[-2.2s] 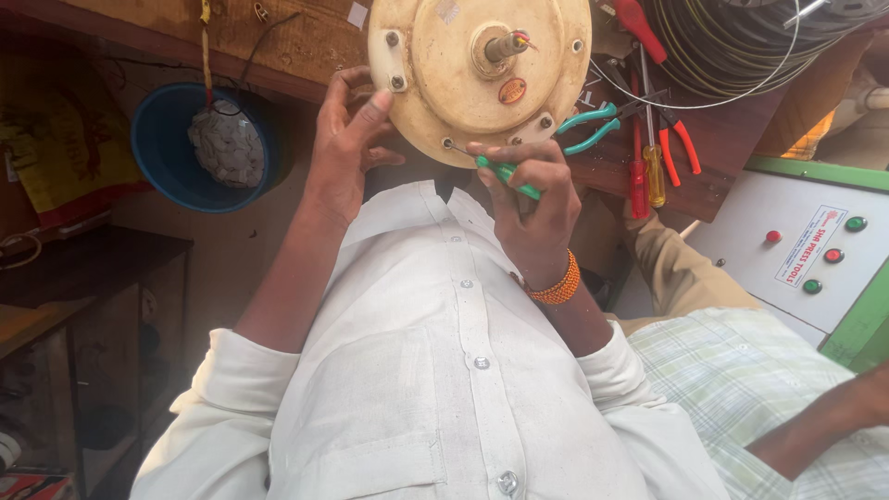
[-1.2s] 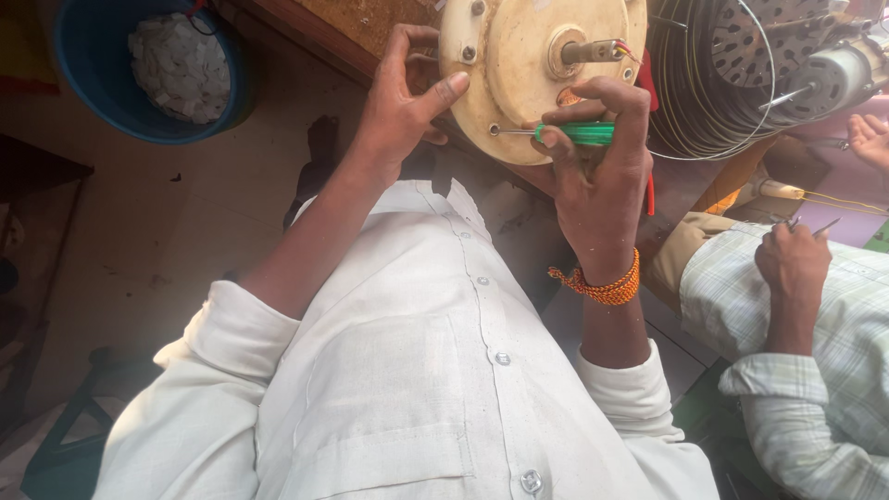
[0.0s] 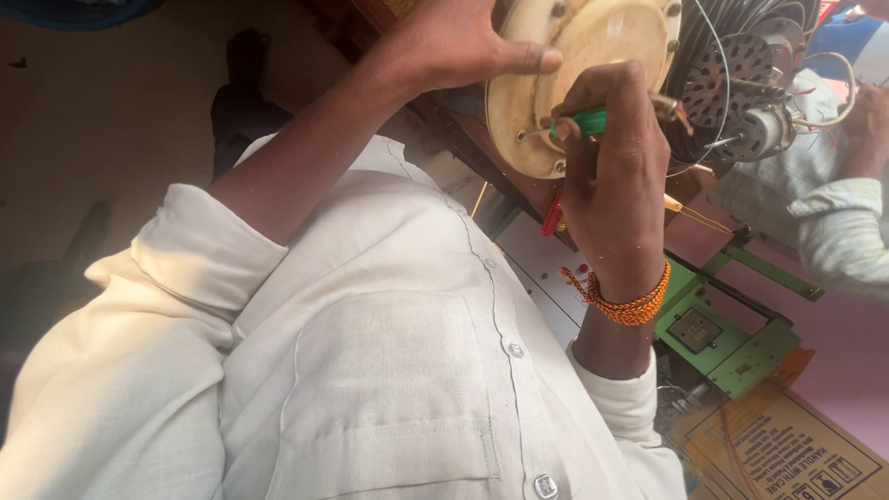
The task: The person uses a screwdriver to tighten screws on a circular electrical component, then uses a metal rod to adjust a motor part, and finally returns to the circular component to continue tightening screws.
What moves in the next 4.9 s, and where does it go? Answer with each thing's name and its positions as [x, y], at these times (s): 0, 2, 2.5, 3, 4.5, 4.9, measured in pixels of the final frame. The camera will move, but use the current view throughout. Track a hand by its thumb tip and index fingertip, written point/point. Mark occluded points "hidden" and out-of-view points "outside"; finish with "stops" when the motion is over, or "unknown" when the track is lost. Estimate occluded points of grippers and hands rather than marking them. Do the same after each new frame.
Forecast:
cream round ceiling fan motor housing: [583, 67] hidden hidden [658, 64] [667, 47] [674, 44]
green-handled screwdriver: [572, 125] [639, 173] [683, 170] [654, 168] [641, 250] [690, 186]
right hand: [560, 117]/[579, 100] [623, 173]/[636, 182] [690, 156]/[712, 162] [643, 167]/[659, 180] [654, 248]/[669, 260] [674, 180]/[721, 184]

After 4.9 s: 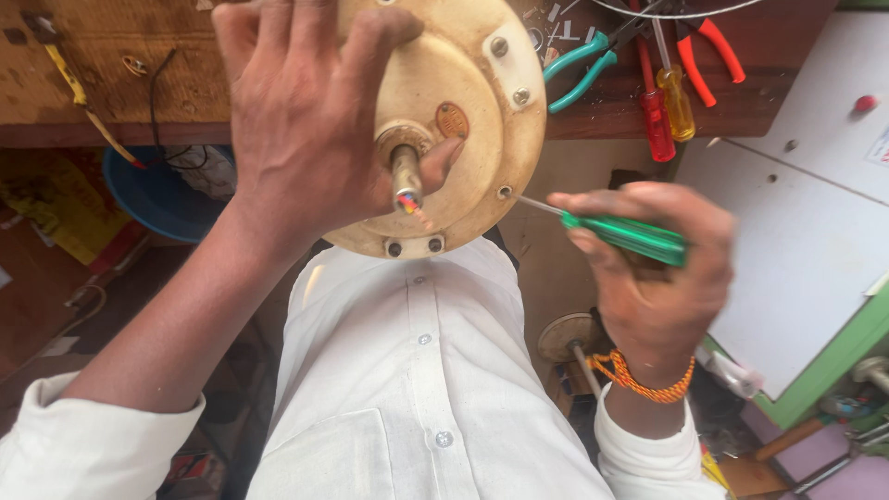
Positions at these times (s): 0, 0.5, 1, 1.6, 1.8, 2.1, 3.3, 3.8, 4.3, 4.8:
cream round ceiling fan motor housing: [406, 118] [337, 160] [331, 178] [351, 178] [355, 172] [352, 175] [336, 215] [358, 240] [356, 196] [355, 212]
green-handled screwdriver: [600, 226] [497, 264] [474, 277] [527, 212] [523, 233] [500, 247] [506, 274] [537, 323] [512, 296] [485, 325]
left hand: [443, 137]/[389, 41] [416, 165]/[348, 42] [410, 176]/[326, 51] [411, 174]/[341, 69] [418, 177]/[347, 73] [417, 180]/[350, 74] [407, 213]/[325, 39] [433, 242]/[346, 48] [417, 193]/[343, 60] [410, 205]/[335, 74]
right hand: [579, 225]/[647, 199] [487, 244]/[480, 254] [458, 268]/[469, 292] [524, 216]/[549, 200] [502, 231]/[537, 214] [493, 255]/[505, 239] [487, 261]/[508, 264] [497, 290]/[526, 296] [482, 330]/[527, 227] outside

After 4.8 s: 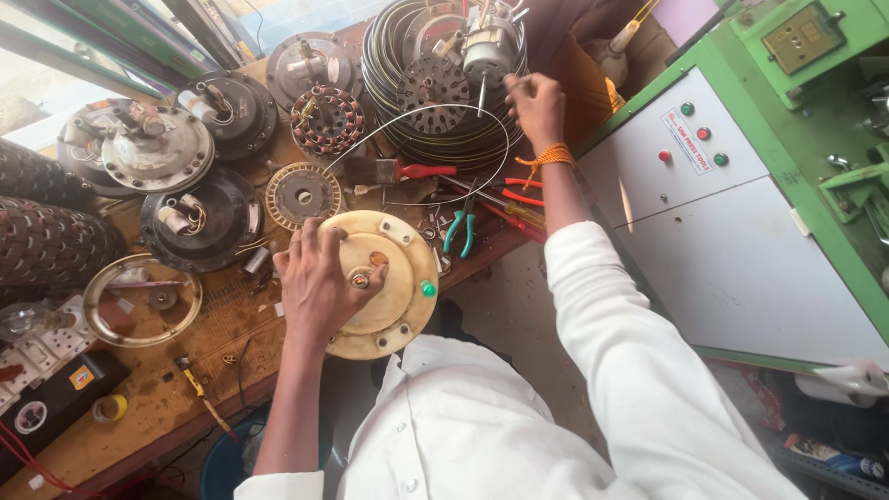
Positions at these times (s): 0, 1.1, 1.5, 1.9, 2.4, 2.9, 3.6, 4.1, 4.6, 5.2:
cream round ceiling fan motor housing: [364, 285] [367, 288] [369, 294] [370, 294] [369, 290] [372, 288] [370, 293] [380, 289] [380, 294] [389, 280]
green-handled screwdriver: [428, 289] [428, 289] [428, 289] [428, 289] [428, 289] [428, 289] [428, 289] [451, 292] [453, 296] [462, 269]
thin white wire: [465, 107] [466, 182] [469, 193] [458, 192] [465, 189] [515, 174] [363, 210] stops
left hand: [385, 271]/[340, 234] [392, 281]/[348, 237] [394, 284]/[348, 238] [394, 281]/[347, 237] [392, 277]/[348, 234] [396, 284]/[361, 244] [399, 285]/[363, 246] [411, 287]/[372, 227] [407, 296]/[371, 244] [408, 276]/[369, 230]
right hand: [507, 81]/[511, 90] [492, 116]/[482, 118] [501, 115]/[492, 114] [506, 112]/[491, 112] [492, 127]/[481, 127] [527, 192]/[535, 159] [461, 285]/[449, 263] [446, 291]/[434, 280] [444, 297]/[435, 271] [447, 272]/[449, 247]

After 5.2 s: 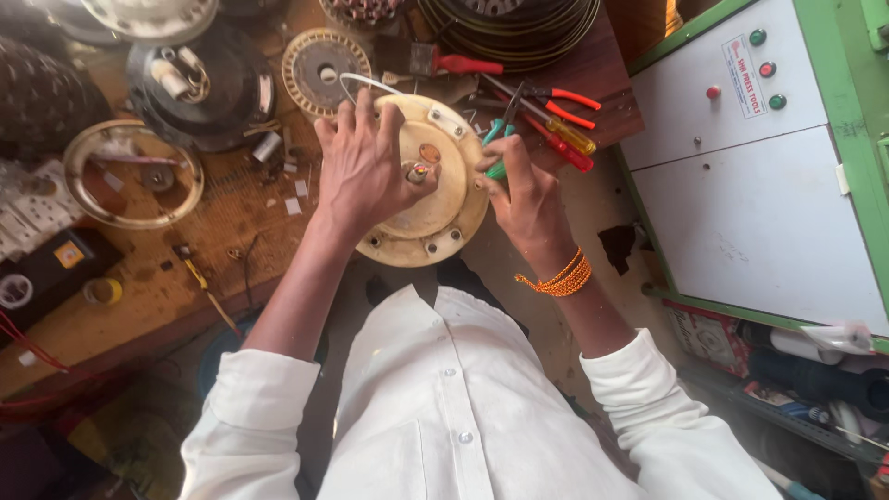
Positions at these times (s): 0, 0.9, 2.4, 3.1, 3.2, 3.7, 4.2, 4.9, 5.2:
green-handled screwdriver: [496, 171] [492, 176] [577, 100] [529, 74] [532, 50] [531, 59] [517, 62] stops
left hand: [428, 179]/[387, 118] [429, 174]/[389, 120] [425, 184]/[388, 110] [438, 189]/[407, 118] [436, 186]/[405, 115] [437, 187]/[413, 106] stops
right hand: [477, 174]/[486, 141] [473, 181]/[485, 153] [594, 12]/[581, 11] outside outside outside outside outside outside

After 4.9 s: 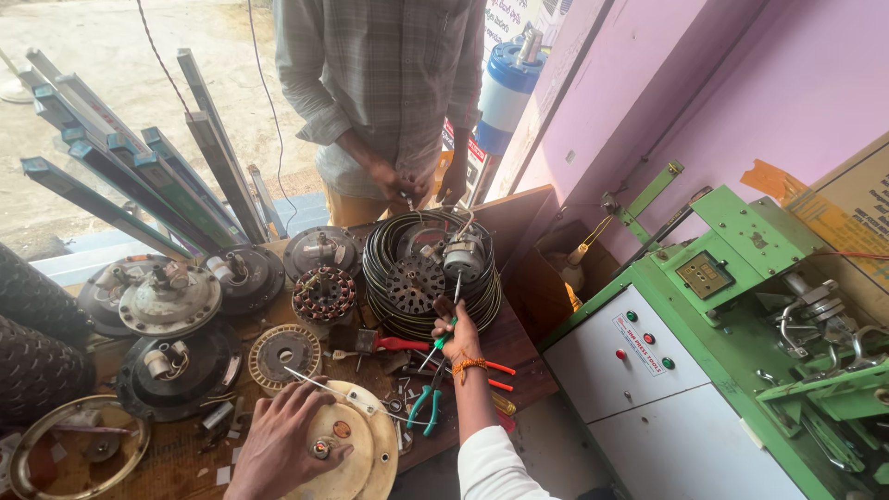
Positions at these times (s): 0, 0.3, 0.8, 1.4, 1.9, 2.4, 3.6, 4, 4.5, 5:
cream round ceiling fan motor housing: [325, 453] [326, 455] [330, 458] [328, 456] [318, 469] [325, 467] [327, 470] [331, 467] [329, 467] outside
green-handled screwdriver: [439, 343] [442, 346] [494, 350] [467, 361] [413, 423] [397, 487] [468, 464] [471, 459] [498, 473] [545, 312]
thin white wire: [320, 385] [320, 385] [320, 385] [320, 385] [320, 385] [320, 385] [320, 385] [320, 385] [320, 385] [409, 431]
left hand: [348, 453]/[332, 393] [351, 454]/[332, 395] [352, 458]/[338, 397] [351, 460]/[335, 395] [343, 468]/[329, 398] [349, 463]/[334, 400] [354, 468]/[335, 405] [355, 470]/[337, 408] [351, 468]/[333, 405] [475, 425]/[462, 408]
right hand: [462, 298]/[445, 300] [457, 295]/[451, 302] [518, 324]/[505, 325] [468, 320]/[463, 324] [407, 443]/[396, 436] [372, 494]/[366, 464] [458, 450]/[458, 422] [476, 445]/[482, 413] [496, 415]/[497, 434] [527, 283]/[520, 289]

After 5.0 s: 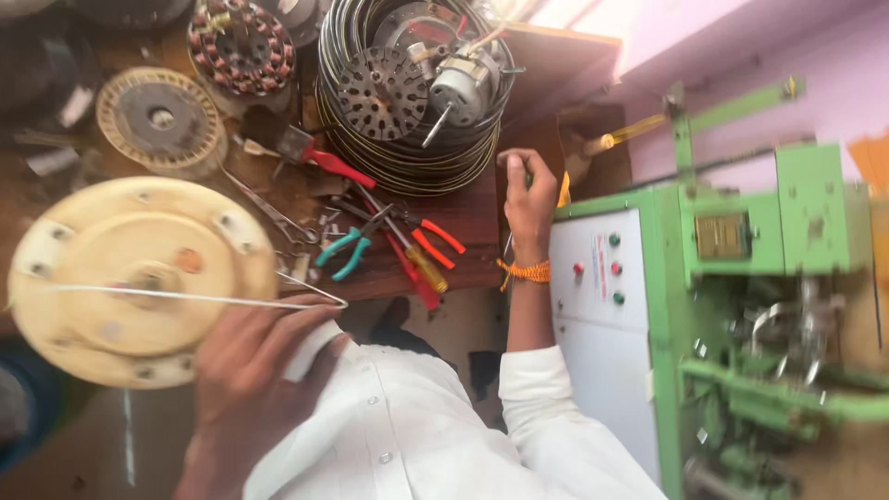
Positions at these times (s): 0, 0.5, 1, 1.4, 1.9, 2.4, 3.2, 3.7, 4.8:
green-handled screwdriver: [520, 201] [551, 67] hidden hidden hidden hidden hidden hidden hidden
thin white wire: [236, 301] [401, 367] stops
small grey motor with metal shaft: [464, 87] [464, 87] [461, 151] [454, 158] [463, 164] [465, 167] [469, 172] stops
left hand: [338, 328]/[324, 304] [421, 281]/[391, 263] [446, 202]/[429, 197] [431, 196]/[444, 209] [442, 209]/[441, 217] [453, 212]/[443, 203] [461, 197]/[458, 196] [459, 202]/[450, 199] [451, 213]/[446, 211]
right hand: [518, 153]/[505, 155] [529, 45]/[526, 46] [440, 110]/[439, 107] [443, 112]/[438, 110] [454, 113]/[452, 114] [450, 122]/[449, 118] [456, 129]/[458, 127] [457, 124]/[460, 122] [462, 122]/[463, 122]

